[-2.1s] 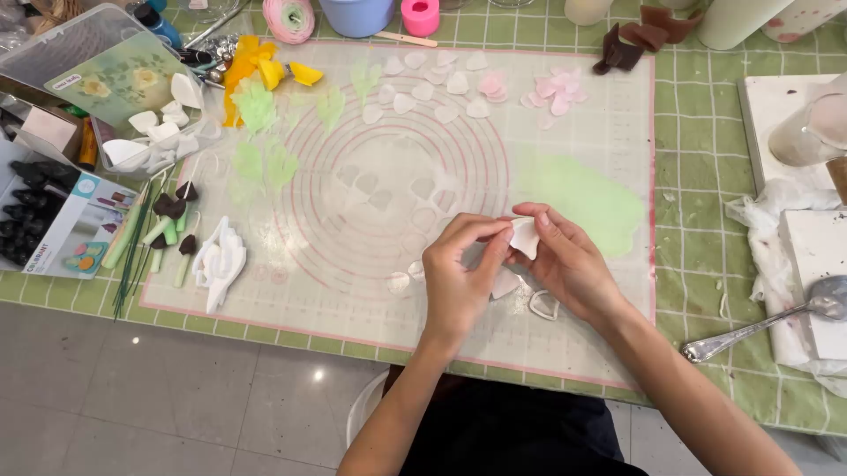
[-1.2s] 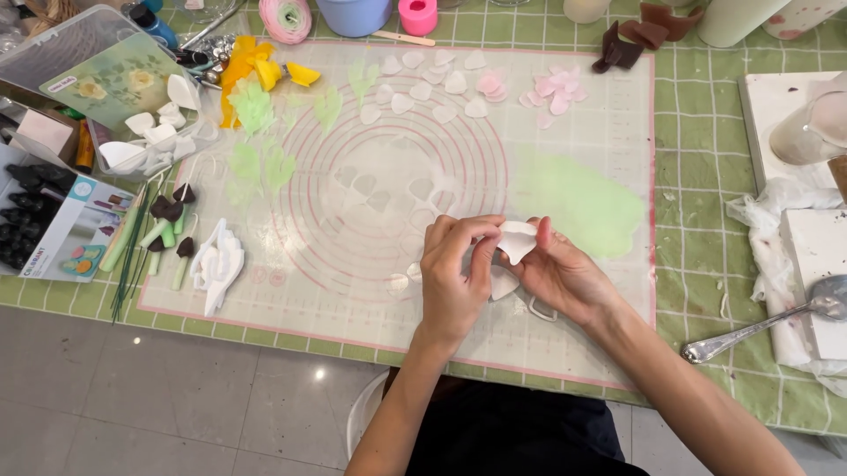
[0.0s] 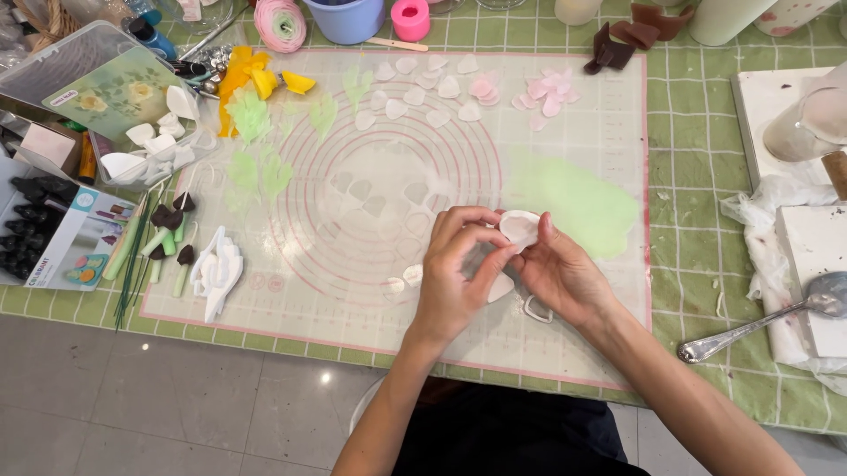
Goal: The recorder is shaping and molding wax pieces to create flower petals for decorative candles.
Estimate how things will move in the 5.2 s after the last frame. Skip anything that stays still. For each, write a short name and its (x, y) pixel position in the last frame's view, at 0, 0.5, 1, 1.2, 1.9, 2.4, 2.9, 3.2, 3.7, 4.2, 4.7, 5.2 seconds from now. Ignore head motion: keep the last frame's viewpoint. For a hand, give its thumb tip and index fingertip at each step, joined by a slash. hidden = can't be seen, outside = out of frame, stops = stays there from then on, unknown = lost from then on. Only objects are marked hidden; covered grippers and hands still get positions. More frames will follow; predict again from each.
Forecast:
white concave petal mold half: (520, 229) (524, 227) (562, 227) (577, 225) hidden hidden hidden hidden hidden hidden hidden hidden
white petal-shaped cutter: (537, 309) (537, 309) (537, 309) (537, 309) (383, 192) (380, 188) (380, 186) (383, 188) (385, 183) (380, 184) (380, 186) (364, 168)
thin white wax petal: (516, 231) (376, 97) (404, 76) (394, 88) stops
left hand: (513, 248)/(504, 243) (380, 91)/(367, 79) (405, 81)/(400, 74) (504, 275)/(505, 257) (403, 213)/(401, 173) (395, 208)/(392, 175) (385, 197)/(385, 177) (387, 197)/(387, 182) (389, 195)/(386, 184) (399, 204)/(390, 175) (395, 202)/(386, 179) (372, 175)/(367, 153)
right hand: (551, 214)/(513, 215) (552, 208)/(517, 212) (577, 202)/(557, 209) (584, 204)/(579, 186) (518, 204)/(515, 206) (404, 196)/(397, 172) (396, 202)/(395, 174) (400, 203)/(400, 187) (399, 201)/(400, 187) (410, 214)/(399, 168) (408, 216)/(404, 173) (412, 213)/(397, 153)

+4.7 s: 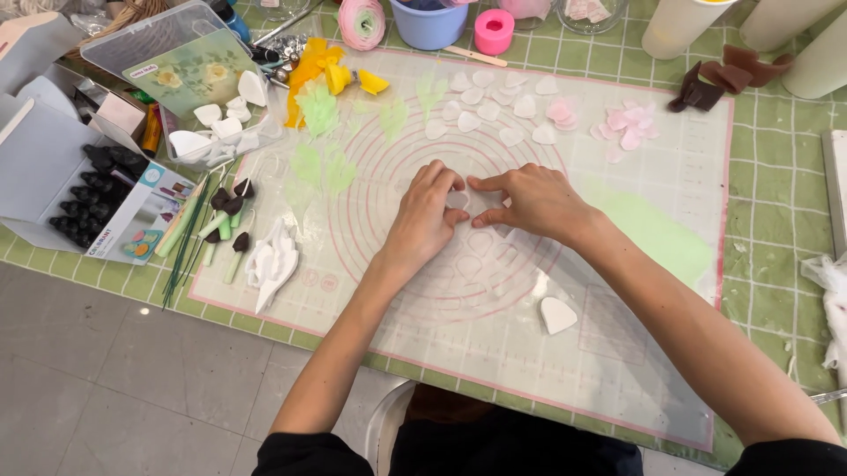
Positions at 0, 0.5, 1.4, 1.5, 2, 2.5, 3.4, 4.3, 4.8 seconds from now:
white concave petal mold half: hidden hidden hidden hidden hidden hidden hidden (606, 279) (583, 278)
white petal-shaped cutter: (458, 200) (447, 179) (550, 305) (550, 306) (552, 306) (560, 330) (526, 318) (523, 350) (523, 350)
thin white wax petal: hidden (446, 180) (549, 304) (550, 304) (554, 303) (562, 322) (555, 286) (593, 284) (584, 278)
left hand: (463, 215)/(458, 191) (446, 186)/(445, 164) (553, 305)/(550, 289) (552, 305)/(549, 291) (548, 306)/(541, 290) (562, 331)/(557, 313) (518, 307)/(524, 299) (583, 280)/(583, 278) (587, 273)/(577, 269)
right hand: (475, 232)/(472, 186) (490, 231)/(485, 170) (560, 321)/(548, 286) (558, 323)/(546, 288) (569, 316)/(561, 285) (571, 331)/(559, 310) (574, 292)/(565, 300) (633, 251)/(593, 255) (608, 253)/(571, 264)

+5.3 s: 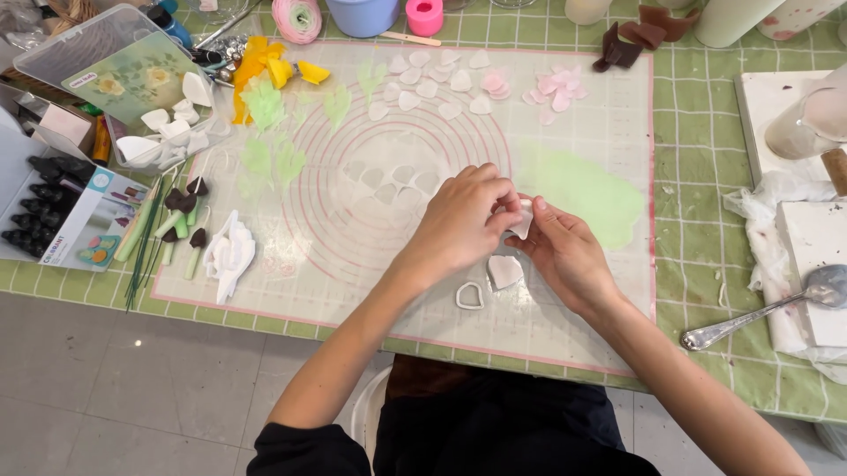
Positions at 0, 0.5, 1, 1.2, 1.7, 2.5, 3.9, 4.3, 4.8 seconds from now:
white concave petal mold half: (521, 222) (521, 221) (533, 212) (540, 208) (527, 212) (537, 215) (528, 212) (529, 221) (532, 218)
white convex petal mold half: (504, 271) (504, 271) (504, 271) (504, 275) (521, 206) (529, 215) (516, 218) (508, 216) (497, 270)
thin white wax petal: (520, 222) (520, 221) (533, 210) (540, 207) hidden hidden hidden hidden (530, 216)
left hand: (516, 215)/(508, 211) (514, 219)/(514, 213) (503, 222)/(493, 209) (503, 300)/(505, 257) (539, 228)/(511, 180) (552, 224)/(528, 181) (518, 210)/(517, 190) (513, 223)/(513, 197) (503, 245)/(498, 225)
right hand: (542, 200)/(511, 207) (539, 203)/(507, 208) (554, 198)/(523, 194) (562, 192)/(531, 192) (561, 190)/(515, 192) (543, 210)/(522, 199) (537, 216)/(517, 200) (537, 220)/(517, 204) (561, 213)/(526, 200)

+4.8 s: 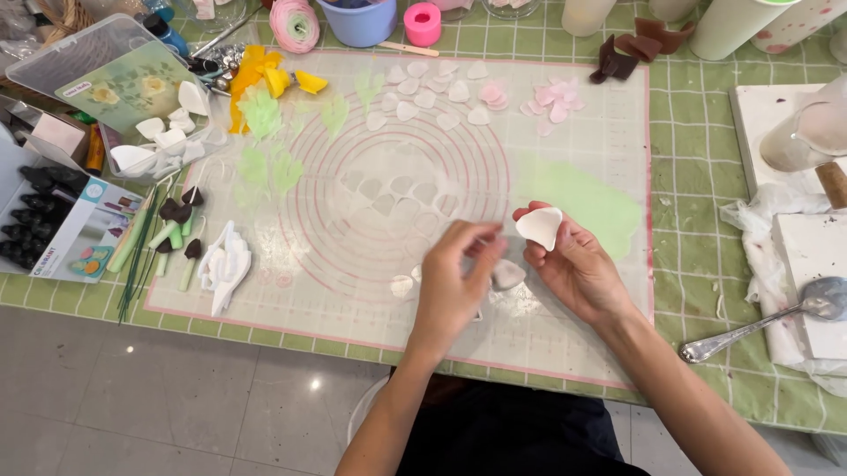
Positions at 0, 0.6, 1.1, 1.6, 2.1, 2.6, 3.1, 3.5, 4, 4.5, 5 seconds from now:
white concave petal mold half: (540, 227) (535, 248) (532, 245) (543, 254) (537, 255) (544, 254) (594, 237) (594, 228) hidden hidden hidden
white petal-shaped cutter: (476, 315) (476, 315) (476, 315) (476, 315) (476, 315) (476, 315) (476, 315) (408, 237) (344, 164) (349, 152) (344, 143)
thin white wax petal: (539, 226) (533, 248) (531, 245) (540, 254) (533, 254) (416, 125) stops
left hand: (512, 255)/(506, 235) (512, 237)/(516, 231) (513, 237)/(514, 230) (526, 255)/(548, 237) (530, 254)/(526, 248) (419, 113)/(411, 98) (502, 284)/(509, 265) (475, 330)/(473, 307) (374, 177)/(372, 141) (358, 162)/(357, 145) (371, 171)/(364, 152)
right hand: (570, 222)/(534, 209) (569, 224)/(522, 230) (564, 223)/(522, 226) (565, 221)/(535, 247) (557, 224)/(525, 247) (579, 220)/(532, 243) (626, 201)/(589, 222) (605, 189)/(593, 206) (439, 183)/(433, 171) (383, 169)/(379, 146) (382, 169)/(380, 154)

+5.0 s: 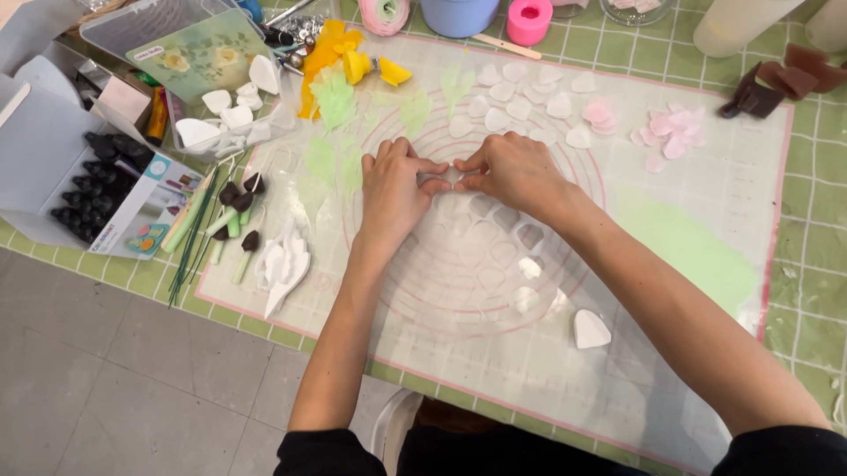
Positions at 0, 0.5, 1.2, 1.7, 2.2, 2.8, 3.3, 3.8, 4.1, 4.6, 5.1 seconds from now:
white petal-shaped cutter: (450, 175) (450, 174) (441, 171) (446, 174) (446, 175) (440, 180) (489, 199) (580, 332) (576, 340) (579, 352) (568, 344)
thin white wax petal: hidden hidden hidden hidden hidden hidden (488, 197) (580, 328) (576, 340) (581, 347) (571, 331)
left hand: (449, 189)/(445, 167) (449, 188)/(439, 173) (452, 186)/(440, 154) (448, 189)/(445, 163) (452, 188)/(445, 162) (443, 186)/(443, 170) (482, 199)/(484, 175) (582, 327)/(593, 308) (579, 339)/(589, 323) (581, 348)/(568, 333) (561, 341)/(563, 324)
right hand: (462, 188)/(461, 170) (460, 188)/(464, 179) (473, 188)/(469, 164) (472, 188)/(466, 164) (472, 191)/(466, 164) (471, 189)/(465, 163) (508, 230)/(497, 181) (592, 345)/(585, 311) (586, 365)/(576, 335) (595, 363)/(584, 333) (588, 327)/(574, 332)

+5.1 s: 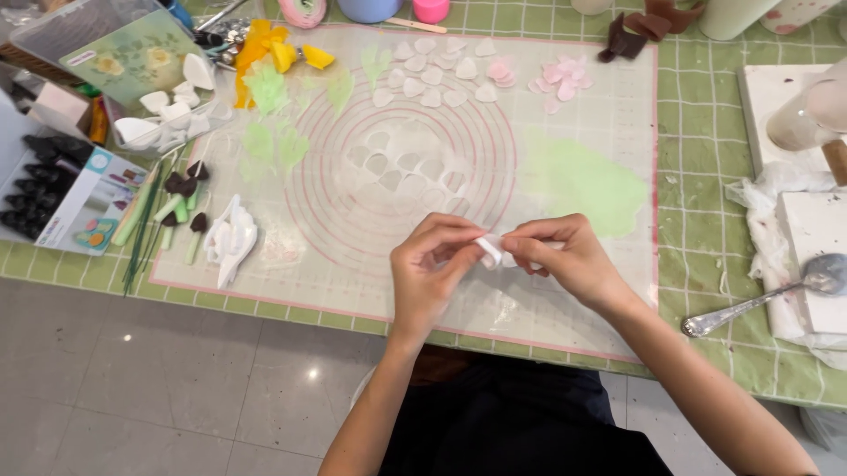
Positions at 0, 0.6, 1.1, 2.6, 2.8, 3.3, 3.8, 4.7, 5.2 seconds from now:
white concave petal mold half: hidden hidden (515, 209) (570, 195) (554, 203) (546, 210) (544, 218) (545, 188) (542, 194)
white convex petal mold half: (508, 259) (508, 259) hidden (515, 251) (520, 208) (537, 211) (542, 226) (545, 196) (527, 200)
white petal-shaped cutter: (488, 249) (475, 306) stops
thin white wax petal: (496, 245) (507, 214) (510, 210) (569, 195) (553, 202) hidden hidden hidden hidden
left hand: (484, 249)/(484, 234) (484, 270)/(492, 249) (500, 211)/(498, 211) (513, 268)/(523, 240) (536, 231)/(528, 185) (551, 230)/(537, 182) (543, 227)/(542, 199) (537, 192)/(541, 176) (545, 222)/(533, 178)
right hand: (513, 243)/(503, 251) (530, 216)/(516, 225) (539, 186)/(492, 191) (596, 190)/(568, 177) (586, 197)/(549, 185) (558, 206)/(529, 189) (548, 227)/(543, 206) (557, 193)/(537, 176) (555, 195)/(532, 180)

